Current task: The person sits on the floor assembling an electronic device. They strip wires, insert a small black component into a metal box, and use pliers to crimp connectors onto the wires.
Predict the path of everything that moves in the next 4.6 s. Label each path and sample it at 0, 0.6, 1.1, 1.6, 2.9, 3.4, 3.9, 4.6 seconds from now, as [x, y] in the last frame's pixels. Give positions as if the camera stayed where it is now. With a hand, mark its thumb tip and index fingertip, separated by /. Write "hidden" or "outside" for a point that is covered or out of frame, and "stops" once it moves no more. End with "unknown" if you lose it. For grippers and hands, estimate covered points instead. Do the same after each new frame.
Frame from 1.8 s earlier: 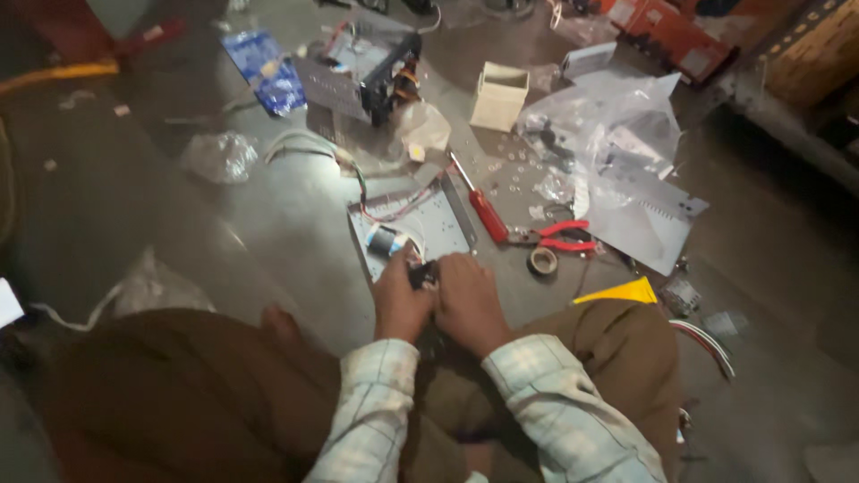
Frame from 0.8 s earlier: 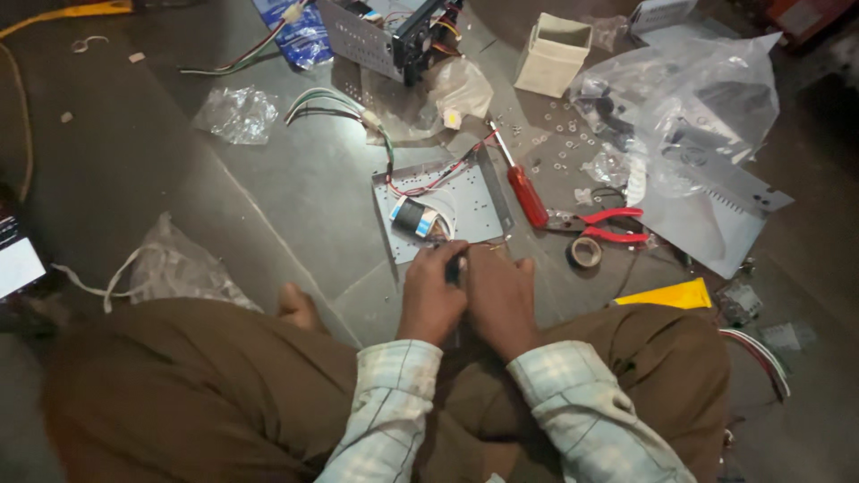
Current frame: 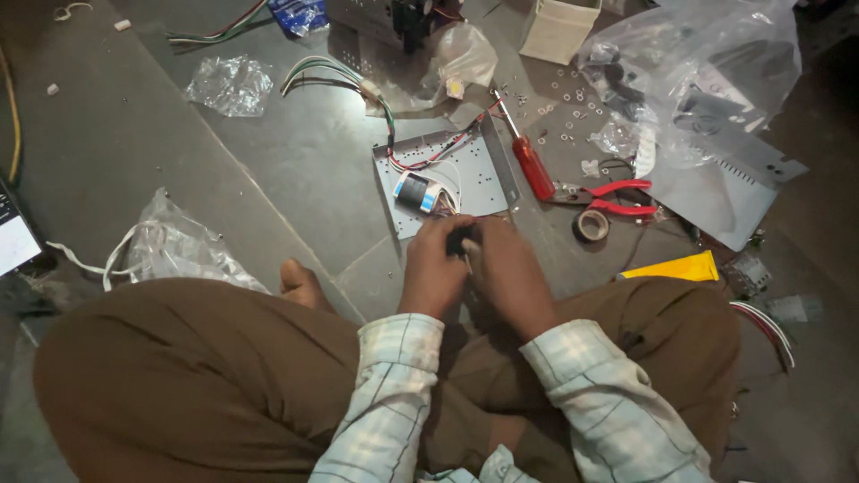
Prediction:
small black square plate: [458, 240] [452, 227] [459, 226] [448, 224] [460, 223] [490, 180] [477, 181] [460, 197]
left hand: [459, 247]/[466, 218] [450, 248]/[456, 208] [449, 238]/[454, 208] [444, 234]/[448, 207] [453, 233]/[457, 205] [438, 204]/[418, 175] [446, 198]/[452, 177] [439, 205]/[446, 186]
right hand: [466, 246]/[477, 235] [490, 217]/[484, 233] [467, 237]/[471, 220] [456, 240]/[468, 236] [472, 237]/[481, 233] [478, 210]/[497, 169] [479, 205]/[483, 169] [461, 222]/[473, 178]

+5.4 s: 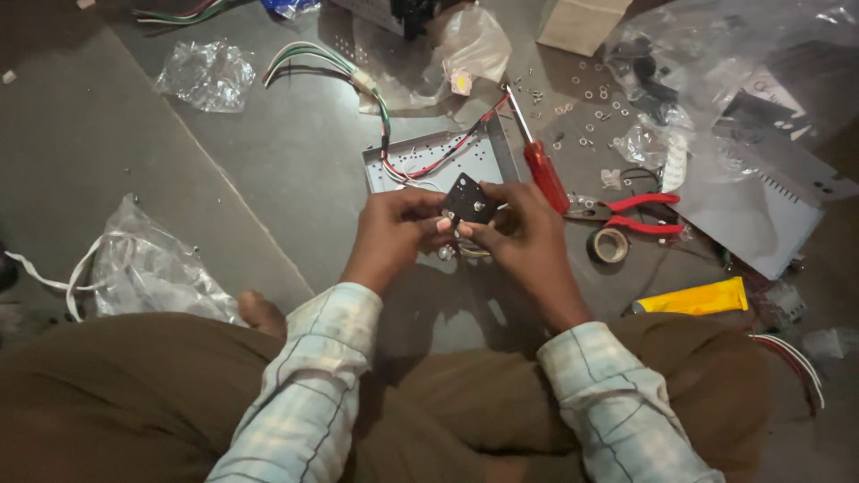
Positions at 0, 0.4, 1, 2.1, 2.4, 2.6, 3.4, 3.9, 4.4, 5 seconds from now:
small black square plate: [468, 203] [468, 203] [463, 211] [462, 214] [469, 226] [464, 223] [454, 183] [475, 192] [473, 193] [464, 209]
left hand: [444, 221]/[449, 204] [442, 216]/[447, 197] [443, 227]/[446, 205] [438, 228]/[442, 196] [451, 212]/[454, 210] [454, 210]/[452, 215] [449, 199]/[448, 175] [470, 215]/[469, 178] [471, 217]/[471, 184] [474, 219]/[474, 192]
right hand: [466, 230]/[485, 190] [463, 231]/[480, 196] [463, 239]/[472, 207] [461, 243]/[475, 207] [461, 248]/[473, 203] [462, 247]/[464, 198] [576, 157]/[585, 149] [589, 157]/[595, 149] [569, 155]/[581, 144] [472, 217]/[477, 213]

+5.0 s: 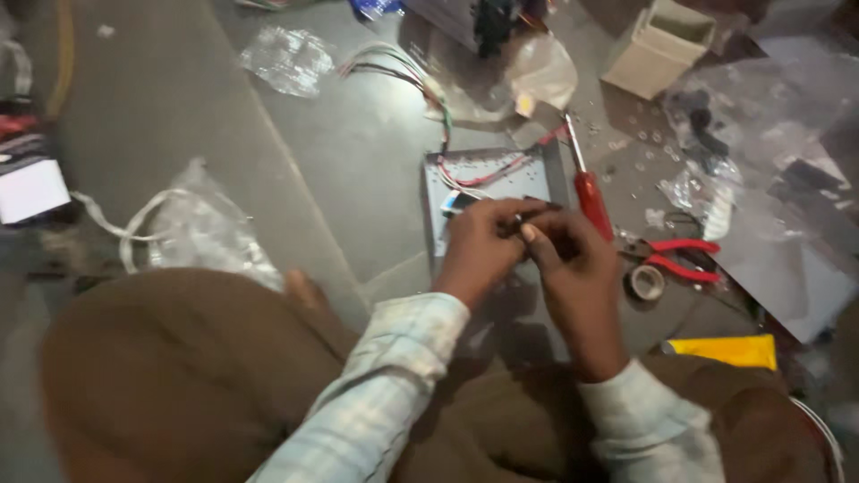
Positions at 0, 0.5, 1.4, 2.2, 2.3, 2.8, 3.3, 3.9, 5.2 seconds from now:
left hand: [534, 230]/[537, 203] [543, 235]/[546, 201] [512, 232]/[528, 208] [517, 231]/[527, 215] [517, 233]/[527, 216] [506, 226]/[527, 207] [507, 224]/[525, 207] [512, 223]/[527, 207] [525, 247]/[537, 195]
right hand: [536, 228]/[540, 224] [539, 234]/[543, 223] [526, 242]/[543, 228] [528, 239]/[538, 230] [528, 239]/[536, 228] [523, 242]/[541, 223] [526, 241]/[540, 225] [525, 237]/[542, 232] [541, 245]/[546, 227]

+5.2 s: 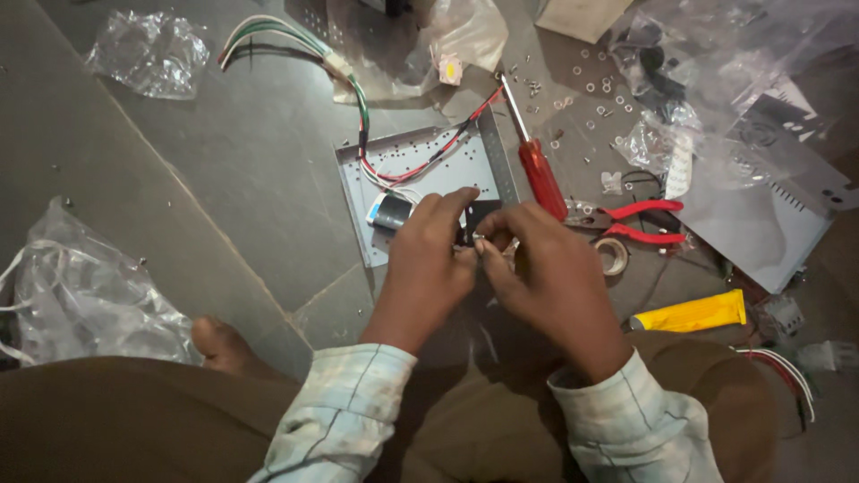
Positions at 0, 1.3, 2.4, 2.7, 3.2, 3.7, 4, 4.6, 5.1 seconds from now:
small black square plate: [481, 221] [480, 208] [474, 220] [464, 216] [465, 202] stops
blue and white taped module with wire harness: [392, 212] [380, 204] [429, 193] [422, 192] [420, 186] stops
left hand: [468, 249]/[473, 188] [459, 230]/[460, 198] [458, 230]/[453, 225] [450, 231]/[444, 224] [458, 215]/[444, 224] [460, 201]/[458, 205] [468, 204]/[457, 209] [472, 208]/[458, 215] [467, 209]/[450, 225]
right hand: [484, 250]/[488, 228] [486, 242]/[493, 198] [493, 245]/[494, 196] [493, 243]/[493, 205] [478, 253]/[497, 205] [479, 248]/[487, 202] [477, 249]/[488, 204] [482, 249]/[501, 214] [497, 236]/[495, 210]

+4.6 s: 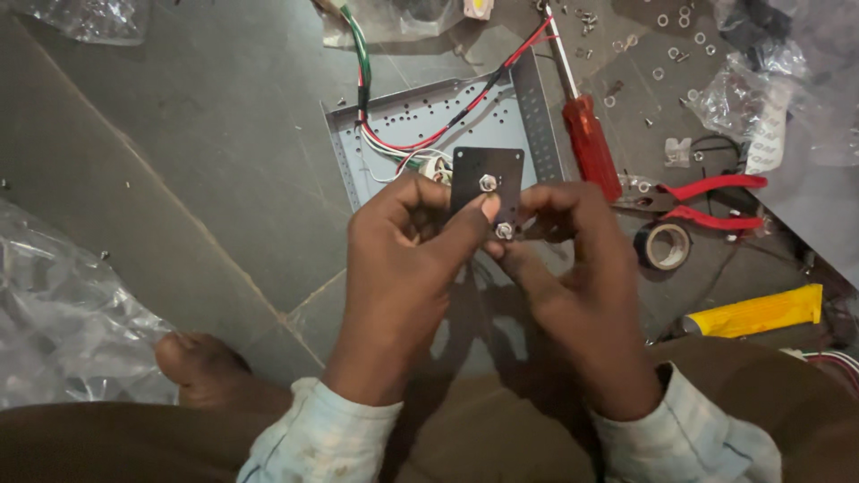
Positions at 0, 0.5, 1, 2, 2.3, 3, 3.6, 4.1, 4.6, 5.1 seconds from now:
small black square plate: [486, 192] [479, 188] [476, 185] [461, 191] [459, 194] [476, 193] [479, 196] [477, 210] [473, 210] [469, 222]
blue and white taped module with wire harness: [425, 170] [423, 166] [417, 166] [413, 172] [410, 175] [422, 166] [445, 166] [432, 160] [436, 151] [442, 165]
left hand: [490, 204]/[471, 211] [483, 202]/[460, 222] [485, 200]/[453, 221] [472, 206]/[441, 225] [472, 207]/[423, 239] [485, 216]/[468, 237] [495, 222]/[476, 165] [504, 226]/[498, 196] [496, 235]/[452, 164] [497, 239]/[493, 211]
right hand: [501, 249]/[526, 207] [519, 233]/[519, 197] [525, 227]/[522, 195] [497, 253]/[518, 220] [505, 248]/[519, 211] [515, 235]/[532, 208] [512, 228]/[521, 187] [516, 232]/[524, 191] [518, 241]/[528, 200] [525, 238]/[523, 208]

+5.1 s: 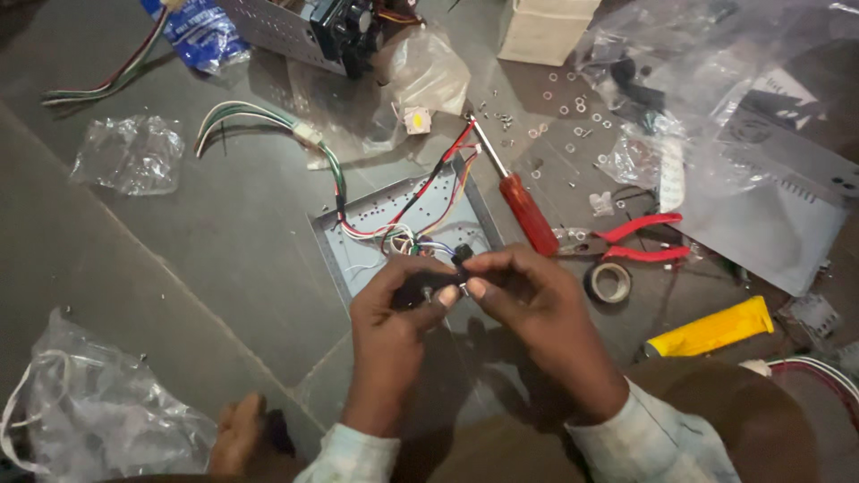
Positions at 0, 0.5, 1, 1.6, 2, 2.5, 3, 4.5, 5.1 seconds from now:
small black square plate: [429, 286] [426, 269] [414, 269] [418, 262] [424, 262] [417, 241] [411, 245] [430, 258] [431, 253]
red-handled pliers: [620, 240] [620, 240] [620, 240] [623, 258] [728, 263] [529, 244] [503, 263] [514, 264] [514, 276]
left hand: [453, 296]/[445, 275] [448, 275]/[430, 230] [440, 275]/[428, 253] [433, 263]/[429, 238] [435, 257]/[426, 229] [434, 248]/[429, 222] [426, 246]/[423, 216] [419, 256]/[429, 242] [415, 247]/[427, 242]
right hand: [475, 292]/[471, 269] [474, 290]/[479, 270] [481, 290]/[477, 273] [636, 280]/[636, 249] [723, 278]/[671, 231] [535, 257]/[505, 232] [520, 298]/[508, 245] [552, 292]/[519, 242] [548, 291]/[517, 258]

